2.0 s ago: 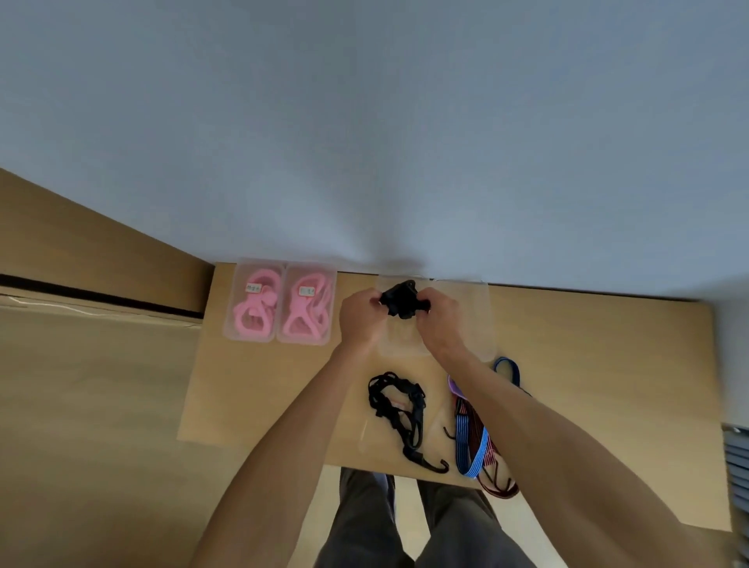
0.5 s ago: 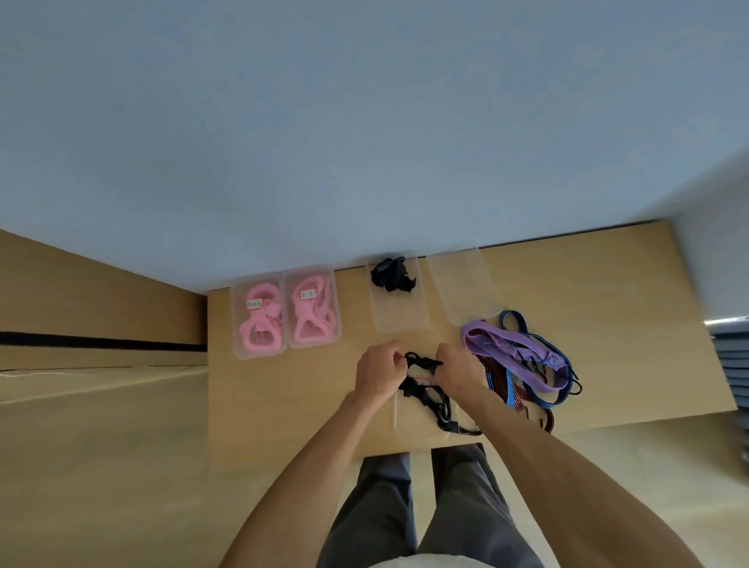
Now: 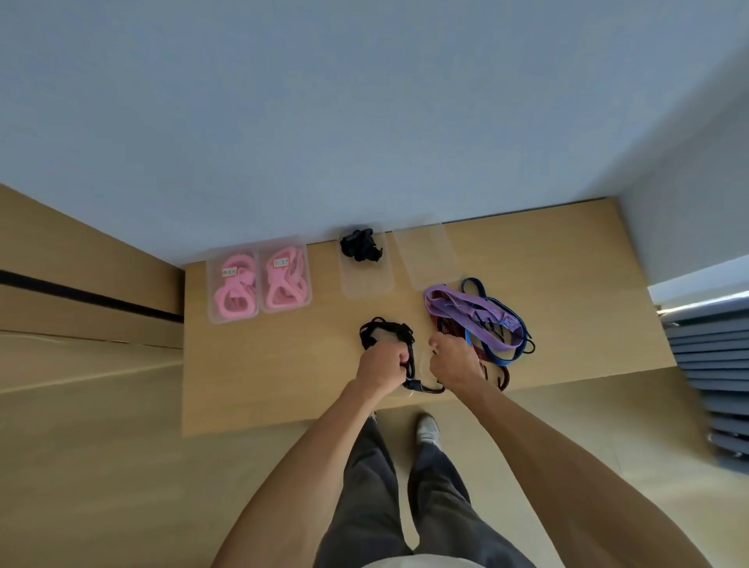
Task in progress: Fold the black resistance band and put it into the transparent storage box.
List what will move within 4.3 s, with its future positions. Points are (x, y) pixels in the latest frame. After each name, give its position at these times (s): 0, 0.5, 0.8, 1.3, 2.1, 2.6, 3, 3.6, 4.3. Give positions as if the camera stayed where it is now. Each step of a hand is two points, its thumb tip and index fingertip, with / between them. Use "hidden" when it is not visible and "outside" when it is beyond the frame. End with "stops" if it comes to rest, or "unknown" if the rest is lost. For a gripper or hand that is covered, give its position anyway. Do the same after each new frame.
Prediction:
black resistance band: (398, 345) (410, 388) (431, 343) (376, 296) (256, 260) (208, 262) (249, 299) (294, 287) (262, 324)
left hand: (397, 363)/(401, 362) (410, 336)/(412, 348) (374, 273)/(383, 282) (289, 272)/(302, 284) (257, 257)/(268, 265) (177, 224)/(189, 249) (233, 273)/(232, 300) (248, 272)/(264, 281) (239, 293)/(252, 312)
right hand: (443, 358)/(431, 343) (440, 365)/(432, 339) (405, 329)/(406, 314) (375, 300)/(376, 279) (264, 238)/(276, 242) (231, 296)/(239, 280) (238, 237)/(234, 231) (307, 250)/(288, 250) (269, 275)/(258, 259)

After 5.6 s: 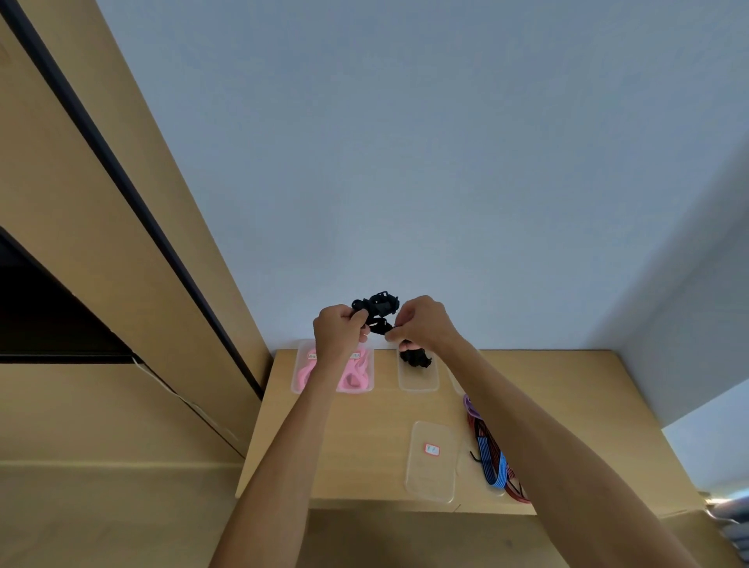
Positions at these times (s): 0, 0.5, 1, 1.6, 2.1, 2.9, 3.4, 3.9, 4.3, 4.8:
black resistance band: (378, 309) (398, 320) (403, 306) (406, 299) (403, 282) (388, 274) (391, 290) (385, 301) (401, 314) (415, 319)
left hand: (358, 317)/(360, 327) (373, 324)/(372, 336) (379, 312)/(386, 320) (382, 307)/(391, 314) (380, 295)/(383, 306) (371, 290)/(380, 297) (374, 301)/(382, 311) (369, 304)/(371, 312) (382, 318)/(390, 313) (390, 315)/(390, 310)
right hand: (392, 341)/(399, 329) (408, 292)/(423, 269) (416, 296)/(411, 312) (424, 315)/(413, 304) (401, 288)/(400, 301) (399, 284)/(406, 288) (415, 283)/(406, 285) (402, 294)/(404, 297) (412, 293)/(418, 313) (433, 314)/(433, 300)

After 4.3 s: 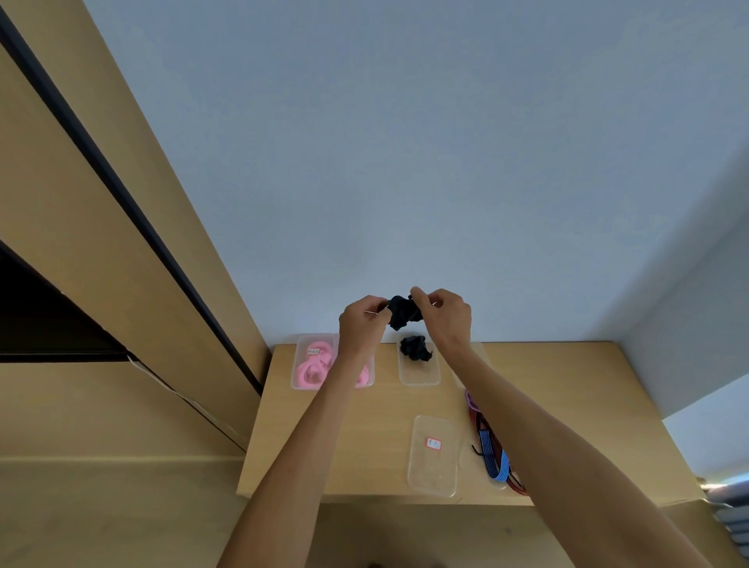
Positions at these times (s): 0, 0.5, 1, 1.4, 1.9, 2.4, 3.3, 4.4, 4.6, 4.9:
black resistance band: (403, 310) (415, 316) (424, 329) (423, 339) (418, 368) (427, 321) (414, 300) (410, 290) (411, 291) (417, 296)
left hand: (383, 315)/(392, 309) (392, 312)/(392, 306) (412, 344)/(415, 334) (413, 349)/(418, 343) (412, 363)/(412, 362) (412, 315)/(421, 308) (393, 292)/(394, 295) (389, 283)/(394, 283) (391, 282)/(397, 281) (397, 285)/(403, 283)
right hand: (415, 289)/(420, 309) (436, 310)/(435, 295) (448, 339)/(450, 318) (441, 339)/(443, 333) (429, 360)/(430, 360) (444, 315)/(432, 303) (439, 293)/(438, 280) (419, 267)/(420, 264) (425, 268)/(422, 272) (429, 268)/(431, 274)

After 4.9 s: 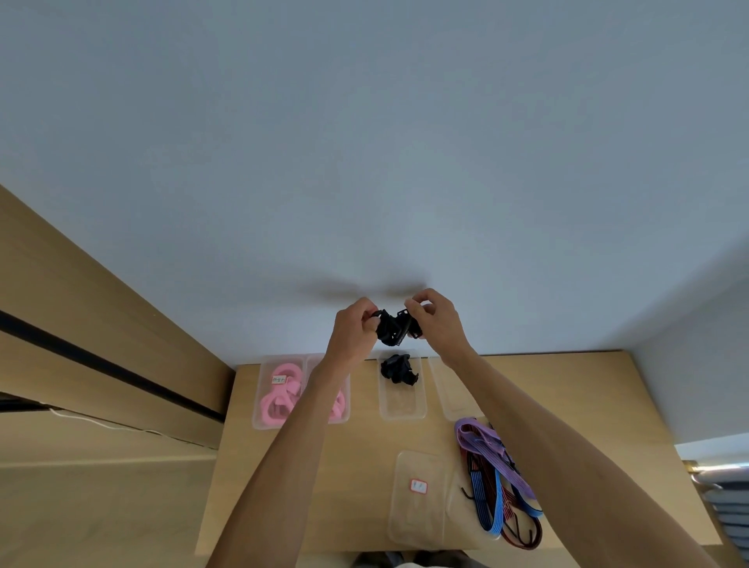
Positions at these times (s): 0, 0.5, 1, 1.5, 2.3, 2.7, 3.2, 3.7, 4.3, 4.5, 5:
black resistance band: (397, 327) (395, 337) (400, 384) (396, 399) (391, 394) (386, 400) stops
transparent lid with label: (419, 498) (419, 498) (419, 498) (419, 498) (419, 498) (419, 498) (421, 500) (417, 470) (389, 392) stops
left hand: (369, 320)/(376, 320) (370, 327)/(375, 325) (386, 390)/(392, 379) (385, 401)/(385, 395) (372, 395)/(374, 398) (392, 452)/(395, 454) (402, 495)/(404, 486) (392, 464)/(393, 459) (356, 391)/(362, 390) (359, 383)/(364, 381) (364, 375)/(365, 350)
right hand: (409, 303)/(411, 309) (410, 337)/(411, 318) (416, 380)/(416, 374) (416, 398)/(412, 394) (414, 407)/(409, 392) (434, 465)/(435, 463) (427, 506)/(419, 486) (449, 464)/(445, 440) (415, 386)/(414, 375) (415, 384)/(412, 370) (411, 379)/(410, 356)

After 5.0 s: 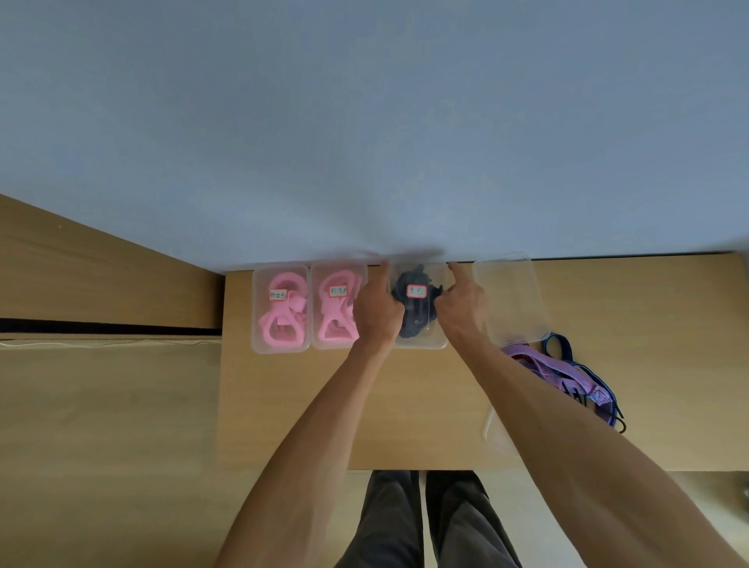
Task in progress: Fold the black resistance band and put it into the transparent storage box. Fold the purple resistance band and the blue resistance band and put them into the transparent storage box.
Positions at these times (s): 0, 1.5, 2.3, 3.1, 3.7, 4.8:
black resistance band: (414, 283) (414, 283) (414, 283) (414, 283) (405, 289) (390, 281)
black resistance band: (414, 319) (414, 319) (414, 319) (414, 319) (411, 321) (381, 309)
transparent lid with label: (417, 303) (415, 311) (415, 314) (413, 313) (409, 307) (388, 295)
transparent storage box: (417, 306) (417, 306) (417, 306) (417, 306) (410, 310) (387, 298)
left hand: (388, 292)/(389, 259) (397, 285)/(391, 266) (388, 350)/(390, 352) (418, 343)/(400, 293) (414, 332)/(392, 286) (445, 300)/(442, 262)
right hand: (450, 297)/(450, 266) (449, 287)/(443, 269) (443, 352)/(444, 357) (435, 333)/(427, 297) (428, 324)/(426, 295) (479, 315)/(476, 282)

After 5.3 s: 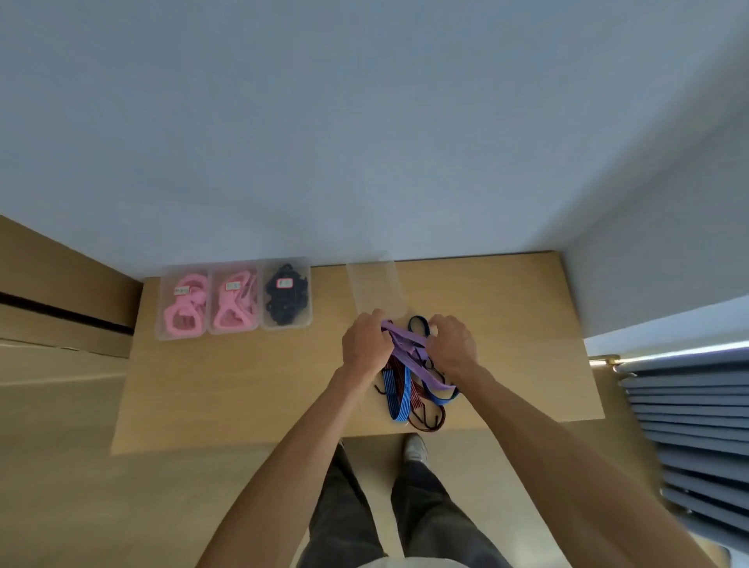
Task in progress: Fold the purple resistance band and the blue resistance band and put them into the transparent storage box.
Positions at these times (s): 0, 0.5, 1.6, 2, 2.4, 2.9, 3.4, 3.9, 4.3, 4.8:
purple resistance band: (410, 349) (407, 352) (426, 355) (422, 338) (407, 339) (403, 341) (408, 346) (409, 317) (402, 252) (427, 214)
left hand: (379, 329)/(385, 323) (403, 380)/(403, 377) (418, 369)/(425, 365) (424, 353)/(434, 338) (412, 356)/(420, 339) (399, 364)/(411, 359) (395, 362)/(395, 358) (422, 296)/(424, 274) (357, 235)/(367, 226) (370, 201)/(354, 234)
right hand: (437, 335)/(432, 326) (433, 391)/(432, 381) (454, 400)/(448, 394) (453, 386)/(447, 376) (427, 365)/(424, 339) (434, 360)/(425, 359) (443, 380)/(440, 375) (415, 337)/(408, 331) (420, 271)/(421, 268) (431, 173)/(421, 181)

